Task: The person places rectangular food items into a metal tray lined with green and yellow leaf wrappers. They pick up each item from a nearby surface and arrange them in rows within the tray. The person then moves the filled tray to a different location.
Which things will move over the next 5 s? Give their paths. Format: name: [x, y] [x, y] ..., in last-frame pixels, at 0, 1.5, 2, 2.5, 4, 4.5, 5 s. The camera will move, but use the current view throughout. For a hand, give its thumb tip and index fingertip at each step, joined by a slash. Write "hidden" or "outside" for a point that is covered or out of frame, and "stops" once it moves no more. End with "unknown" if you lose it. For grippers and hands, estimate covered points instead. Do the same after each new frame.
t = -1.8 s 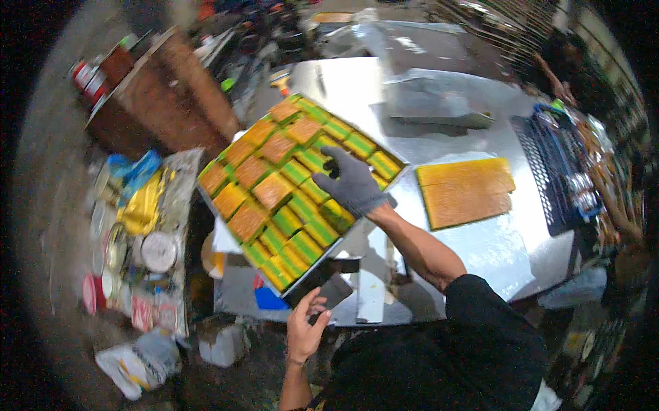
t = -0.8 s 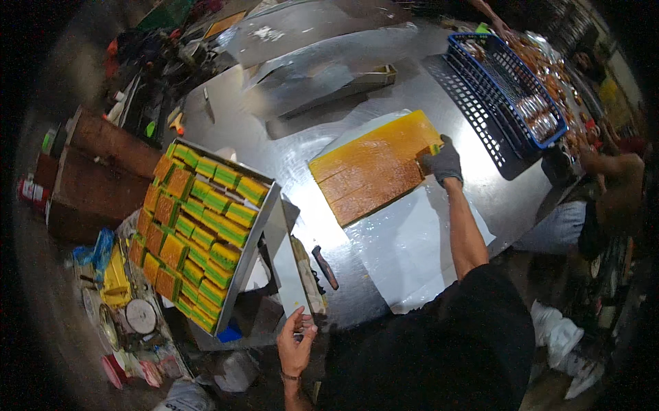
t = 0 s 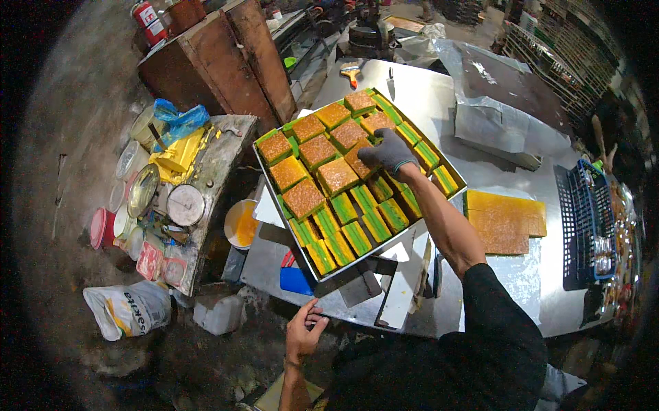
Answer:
square layered cake slice: hidden [420, 148] [398, 140] stops
square layered cake slice: hidden hidden hidden hidden [501, 257] [383, 208] [348, 202]
left hand: [327, 319]/[317, 299] [373, 329]/[364, 308] [341, 321]/[333, 299] [421, 321]/[420, 298] [325, 238]/[320, 192] [323, 235]/[315, 191] [324, 232]/[319, 192]
right hand: [364, 152]/[378, 132] [423, 144]/[430, 129] [413, 133]/[427, 116] [501, 237]/[510, 236] [502, 251]/[503, 246] [392, 200]/[395, 180] [359, 192]/[373, 167]

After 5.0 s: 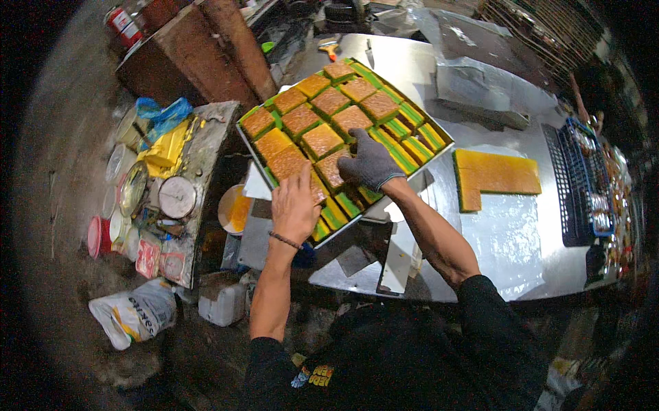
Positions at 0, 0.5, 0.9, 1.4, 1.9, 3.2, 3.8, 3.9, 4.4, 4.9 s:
square layered cake slice: [256, 122] [256, 122] [256, 122] [256, 122] [256, 122] [275, 123] [260, 117] stops
square layered cake slice: [289, 101] [289, 101] [289, 101] [289, 101] [289, 101] [294, 107] [270, 106] [271, 106] [273, 100] [273, 100]
square layered cake slice: [313, 85] [313, 85] [313, 85] [313, 85] [313, 85] hidden hidden hidden [311, 90] [297, 85]
square layered cake slice: [470, 199] [468, 192] [472, 189] [361, 145] [368, 149] stops
left hand: [315, 204]/[305, 163] [312, 212]/[298, 164] [306, 216]/[288, 168] [306, 213]/[289, 167] [306, 227]/[276, 187] [274, 135]/[262, 101] [258, 128]/[247, 93] [259, 128]/[247, 92] [268, 132]/[250, 91] [269, 133]/[251, 90]
right hand: [346, 159]/[357, 134] [458, 199]/[490, 187] [460, 185]/[485, 166] [354, 155]/[373, 112] [475, 205]/[484, 193] [312, 118]/[287, 107] [279, 107]/[257, 97] [277, 109]/[256, 99] [331, 95]/[310, 88] [316, 93]/[288, 77]

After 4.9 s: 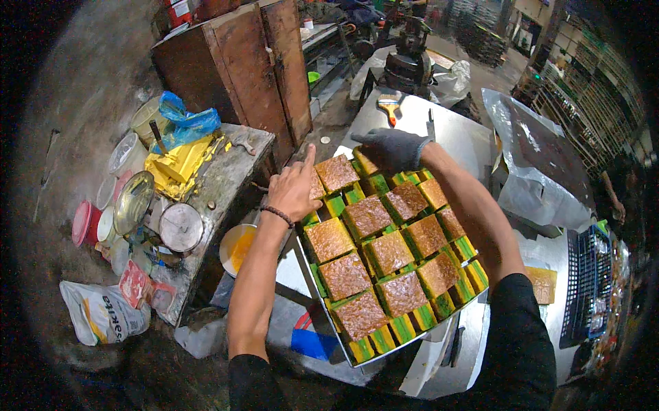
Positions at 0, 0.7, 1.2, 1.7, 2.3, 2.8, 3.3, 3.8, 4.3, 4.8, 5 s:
square layered cake slice: [329, 239] [329, 239] [329, 239] [329, 239] [334, 233] [321, 229] [316, 219] stops
square layered cake slice: [368, 217] [368, 217] [368, 217] [368, 217] [361, 219] [358, 216] [348, 205] stops
square layered cake slice: [406, 200] [406, 200] [406, 200] [406, 200] hidden hidden hidden [400, 200] [383, 193] [389, 192] [389, 192]
square layered cake slice: [433, 193] [433, 193] [433, 193] [433, 193] [433, 193] [433, 193] [433, 193] [431, 191] [428, 189] [425, 188] [422, 174]
left hand: [315, 204]/[308, 145] [266, 290]/[227, 236] [243, 332]/[203, 293] [270, 324]/[247, 295] [333, 231]/[316, 210] [320, 225]/[303, 199] [309, 212]/[275, 186] [307, 211]/[273, 190] [307, 218]/[276, 199] [259, 278]/[229, 255] [242, 301]/[212, 281]
right hand: [381, 170]/[354, 140] [399, 155]/[412, 148] [410, 141]/[417, 129] [427, 217]/[416, 183] [375, 233]/[356, 208] [371, 230]/[363, 211] [362, 208]/[349, 183] [410, 216]/[388, 191] [395, 202]/[385, 185] [418, 201]/[427, 170] [414, 188]/[424, 165]

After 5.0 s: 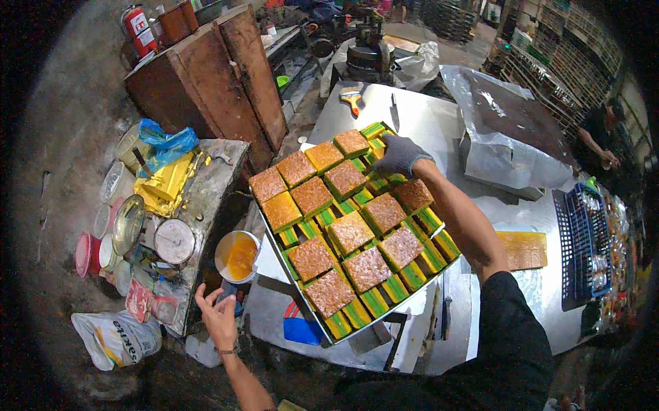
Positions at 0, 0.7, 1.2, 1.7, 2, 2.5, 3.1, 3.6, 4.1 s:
square layered cake slice: [310, 258] [310, 258] [310, 258] [310, 258] [310, 258] [310, 258] [314, 256] [314, 252] [302, 237]
square layered cake slice: [350, 232] [350, 232] [350, 232] [350, 232] [350, 232] [350, 232] [337, 233] [323, 220] [334, 226]
square layered cake slice: [384, 213] [384, 213] [384, 213] [374, 215] [373, 209] [389, 148] [398, 150] stops
square layered cake slice: [413, 195] [413, 197] [370, 133] [376, 131] stops
left hand: [232, 296]/[204, 282] [226, 322]/[198, 308] [221, 341]/[192, 327] [234, 322]/[205, 308] [237, 318]/[209, 302] [234, 336]/[205, 321] [305, 276]/[298, 238] [314, 271]/[302, 227] [301, 254]/[288, 218]
right hand: [374, 171]/[383, 148] [422, 198]/[415, 187] [382, 140]/[371, 130] [382, 226]/[376, 195] [376, 225]/[379, 202] [392, 161]/[396, 139] [337, 241]/[353, 215] [321, 229]/[342, 195] [367, 277]/[342, 251]

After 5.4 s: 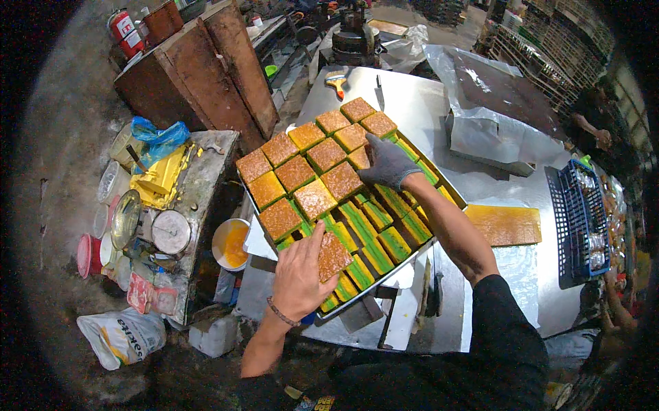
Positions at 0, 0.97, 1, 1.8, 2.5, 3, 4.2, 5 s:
square layered cake slice: [329, 257] [391, 148] [391, 148] [395, 145] stops
square layered cake slice: hidden hidden hidden hidden hidden [469, 296] [299, 239] [297, 247]
square layered cake slice: hidden hidden hidden hidden hidden [519, 232] [326, 222] [322, 226]
left hand: [334, 276]/[317, 220] [319, 216]/[309, 179] [318, 216]/[308, 179] [410, 339]/[403, 305] [516, 259]/[502, 226] [463, 311]/[448, 280] [304, 259]/[276, 234] [340, 305]/[321, 275]
right hand: [364, 174]/[372, 140] [394, 149]/[399, 141] [393, 148]/[398, 140] [527, 246]/[531, 248] [534, 225]/[540, 218] [514, 228]/[520, 227] [328, 212]/[343, 187] [498, 236]/[505, 233]

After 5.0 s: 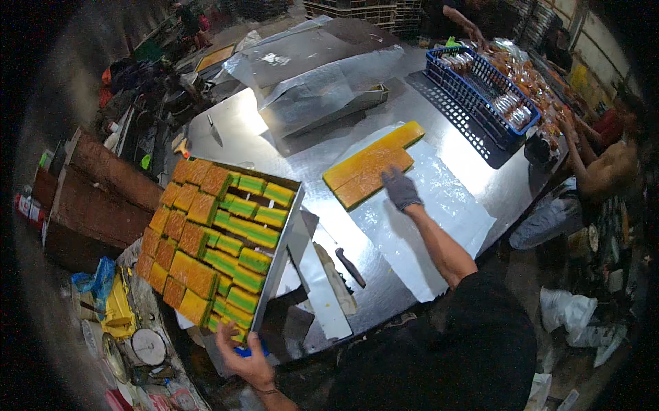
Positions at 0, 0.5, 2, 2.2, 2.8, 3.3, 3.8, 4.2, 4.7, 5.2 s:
square layered cake slice: hidden [399, 154] [212, 253] [220, 243] [210, 252] stops
square layered cake slice: hidden hidden [344, 196] [344, 196] [344, 196] [336, 205] [235, 316] [229, 318] [222, 326] [223, 322]
square layered cake slice: hidden hidden [362, 185] [362, 185] [362, 185] [354, 190] [239, 185] stops
square layered cake slice: hidden hidden [333, 177] [333, 177] [333, 177] [333, 177] [332, 179] [332, 180] [332, 181] [323, 162]
left hand: [251, 333]/[216, 320] [384, 241]/[353, 215] [233, 250]/[209, 235] [235, 252]/[208, 236] [359, 212]/[340, 205] [338, 205]/[325, 206] [253, 322]/[209, 309] [241, 328]/[208, 312] [237, 340]/[203, 324] [249, 349]/[210, 346]
right hand: [377, 177]/[387, 167] [393, 159]/[404, 144] [224, 218]/[224, 189] [225, 212]/[224, 184] [372, 190]/[375, 180] [356, 190]/[351, 171] [236, 178]/[243, 170] [239, 168]/[252, 154] [342, 185]/[322, 162] [331, 175]/[323, 136]

